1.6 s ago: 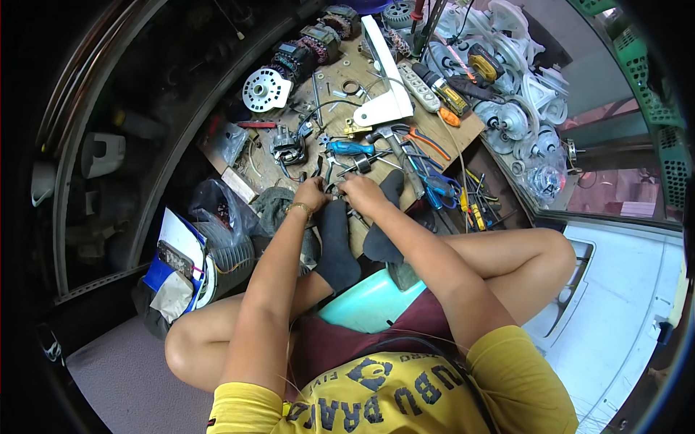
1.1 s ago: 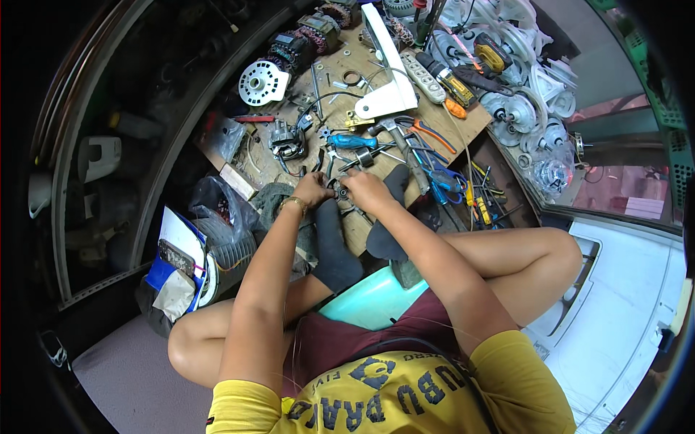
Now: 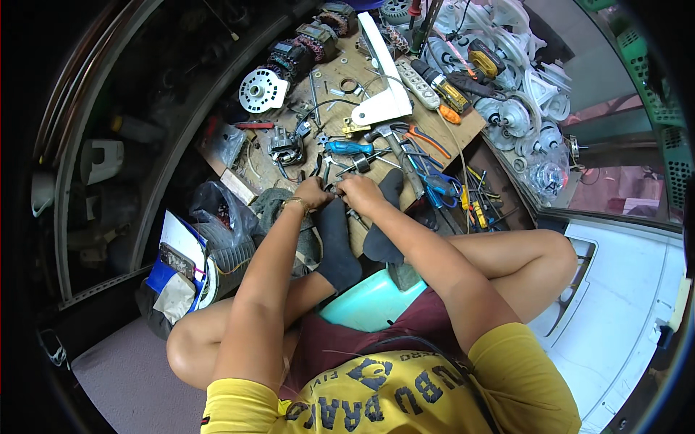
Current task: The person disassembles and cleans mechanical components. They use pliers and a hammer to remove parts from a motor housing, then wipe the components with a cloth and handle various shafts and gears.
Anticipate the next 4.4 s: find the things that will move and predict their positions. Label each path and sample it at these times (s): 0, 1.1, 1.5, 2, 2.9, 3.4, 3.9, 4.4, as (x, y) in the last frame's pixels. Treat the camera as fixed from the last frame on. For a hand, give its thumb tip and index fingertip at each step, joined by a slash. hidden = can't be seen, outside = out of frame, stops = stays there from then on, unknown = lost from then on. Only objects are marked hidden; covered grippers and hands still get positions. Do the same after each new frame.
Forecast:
blue-handled screwdriver: (347, 148) (347, 148) (347, 148) (344, 142) (278, 103) (214, 169) (261, 170) (325, 146)
claw hammer: (395, 148) (395, 148) (395, 148) (395, 148) (395, 148) (395, 148) (392, 143) (429, 147)
left hand: (335, 199)/(324, 192) (295, 192)/(288, 189) (315, 200)/(310, 192) (289, 188)/(287, 180) (286, 181)/(273, 161) (242, 136)/(235, 119) (303, 162)/(294, 150) (351, 158)/(344, 134)
right hand: (347, 197)/(342, 191) (353, 186)/(346, 186) (398, 144)/(394, 142) (376, 142)/(376, 140) (324, 116)/(328, 110) (375, 135)/(379, 128) (396, 162)/(405, 148) (430, 163)/(428, 159)

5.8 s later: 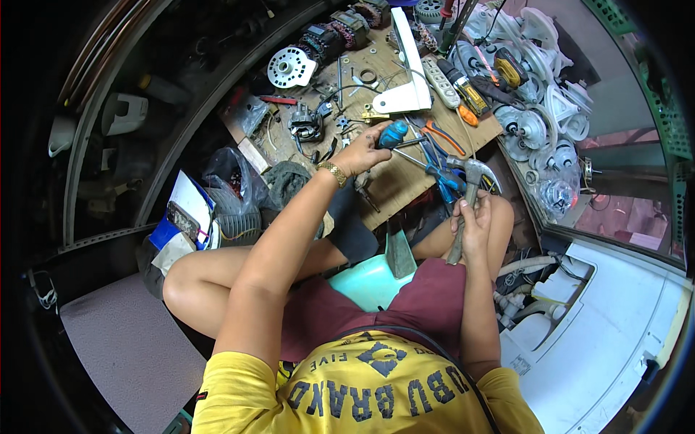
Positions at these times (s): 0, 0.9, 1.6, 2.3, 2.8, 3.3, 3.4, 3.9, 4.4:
blue-handled screwdriver: (389, 138) (405, 151) (411, 157) (399, 157) stops
claw hammer: (471, 191) (486, 168) (492, 175) (482, 195) (478, 196) (471, 198) (470, 194) (469, 195) (467, 181)
left hand: (392, 155)/(397, 126) (403, 171)/(421, 151) (405, 176)/(425, 155) (404, 181)/(400, 169) stops
right hand: (463, 202)/(470, 194) (484, 178)/(488, 164) (468, 185)/(478, 169) (474, 203)/(478, 189) (472, 204)/(477, 191) (464, 204)/(470, 191) (464, 204)/(470, 191) (462, 204)/(468, 191) (464, 191)/(470, 175)

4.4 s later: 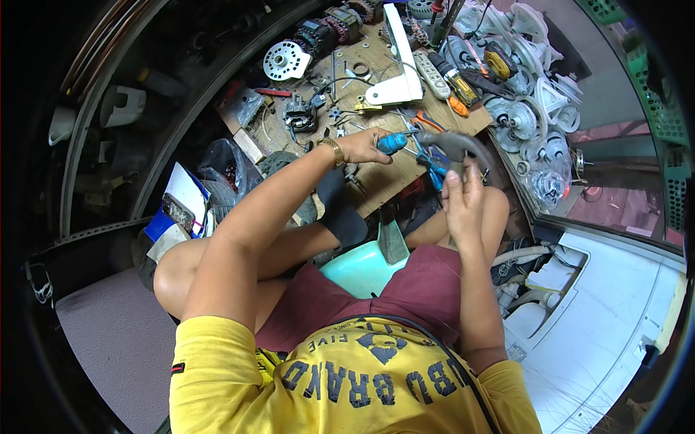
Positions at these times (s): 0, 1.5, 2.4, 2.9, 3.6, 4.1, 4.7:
blue-handled screwdriver: (390, 144) (360, 107) (364, 113) (353, 103) (346, 102) (337, 101) (337, 106)
claw hammer: (456, 163) (447, 140) (438, 44) (429, 65) (405, 66) (379, 64) (325, 59)
left hand: (392, 165)/(390, 155) (370, 122)/(370, 99) (369, 129)/(374, 110) (364, 118)/(361, 93) (359, 114)/(354, 98) (351, 115)/(344, 94) (350, 113)/(340, 94)
right hand: (453, 171)/(459, 157) (441, 149)/(446, 138) (424, 66)/(426, 72) (430, 71)/(435, 69) (401, 74)/(407, 73) (377, 73)/(387, 68) (334, 60)/(349, 62)

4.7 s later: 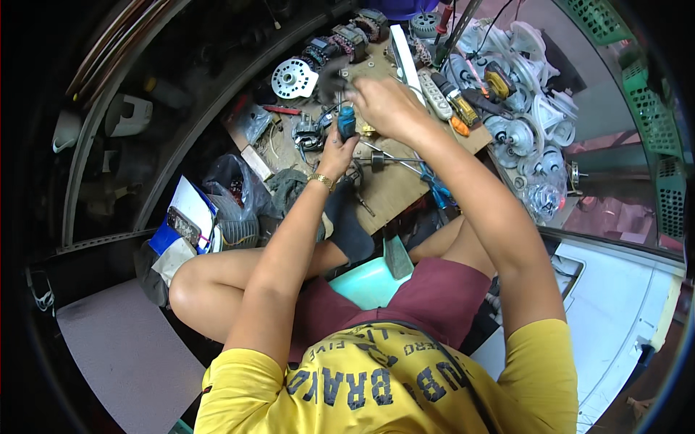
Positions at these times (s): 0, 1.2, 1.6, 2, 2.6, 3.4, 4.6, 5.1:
blue-handled screwdriver: (346, 126) (351, 124) (352, 121) (363, 125) (355, 124) (358, 121) (360, 138) (368, 139)
claw hammer: (341, 85) (412, 87) (383, 86) (384, 65) (460, 99) (430, 86) (457, 135) (449, 135)
left hand: (359, 134)/(349, 114) (364, 136)/(358, 123) (363, 137)/(359, 124) (370, 139)/(368, 118) (368, 138)/(363, 126) (369, 136)/(365, 123) (371, 154)/(368, 148) (379, 157)/(376, 145)
right hand: (351, 86)/(363, 87) (410, 98)/(416, 96) (387, 95)/(396, 90) (389, 84)/(399, 87) (458, 106)/(458, 115) (432, 93)/(439, 104) (454, 145)/(452, 151) (447, 143)/(448, 153)

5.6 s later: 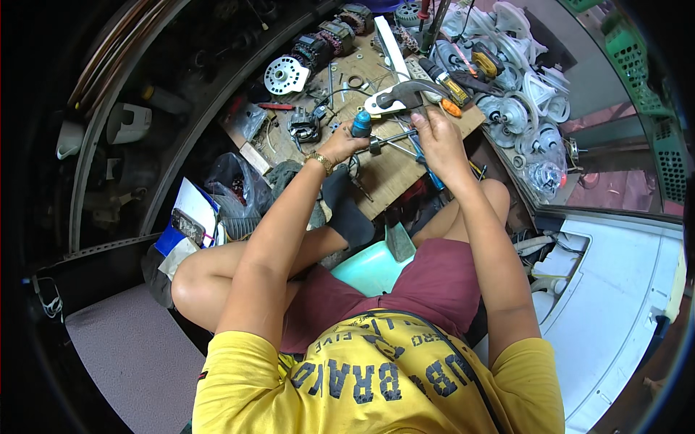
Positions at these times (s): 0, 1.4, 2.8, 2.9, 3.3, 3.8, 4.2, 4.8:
blue-handled screwdriver: (361, 126) (366, 128) (373, 138) (387, 137) (370, 129) (342, 123) (342, 124) (348, 115)
claw hammer: (414, 104) (414, 105) (402, 97) (419, 99) (389, 89) (351, 86) (346, 88) (362, 80)
black-handled pliers: hidden hidden (318, 160) (324, 157) (334, 157) (334, 150) hidden hidden
left hand: (370, 143)/(370, 131) (374, 144)/(371, 139) (320, 171)/(316, 173) (328, 169)/(324, 166) (334, 167)/(333, 158) (334, 166)/(335, 158) (342, 141)/(339, 112) (365, 122)/(361, 115)
right hand: (416, 115)/(421, 122) (415, 116)/(420, 120) (382, 122)/(396, 106) (394, 123)/(409, 107) (372, 118)/(381, 98) (342, 109)/(348, 87) (337, 108)/(344, 90) (350, 97)/(365, 82)

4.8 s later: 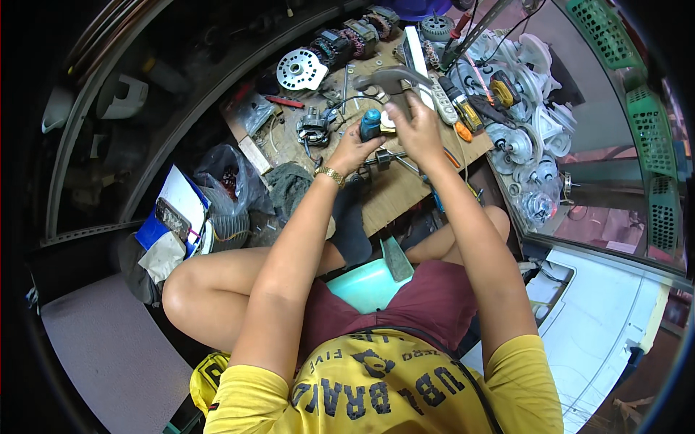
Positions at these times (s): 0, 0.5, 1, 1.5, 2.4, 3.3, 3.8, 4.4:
claw hammer: (396, 95) (452, 105) (452, 108) (443, 108) (397, 68) (474, 138) (444, 119) (385, 92)
left hand: (386, 139)/(383, 130) (379, 142)/(374, 141) (379, 145)/(373, 140) (375, 143)/(370, 138) (371, 141)/(368, 137) (377, 144)/(373, 138) (379, 145)/(377, 138) (373, 139)/(368, 134)
right hand: (382, 112)/(397, 98) (443, 109)/(441, 107) (445, 113)/(443, 117) (439, 113)/(436, 113) (404, 91)/(409, 90) (475, 146)/(473, 150) (445, 129)/(448, 131) (394, 96)/(404, 98)

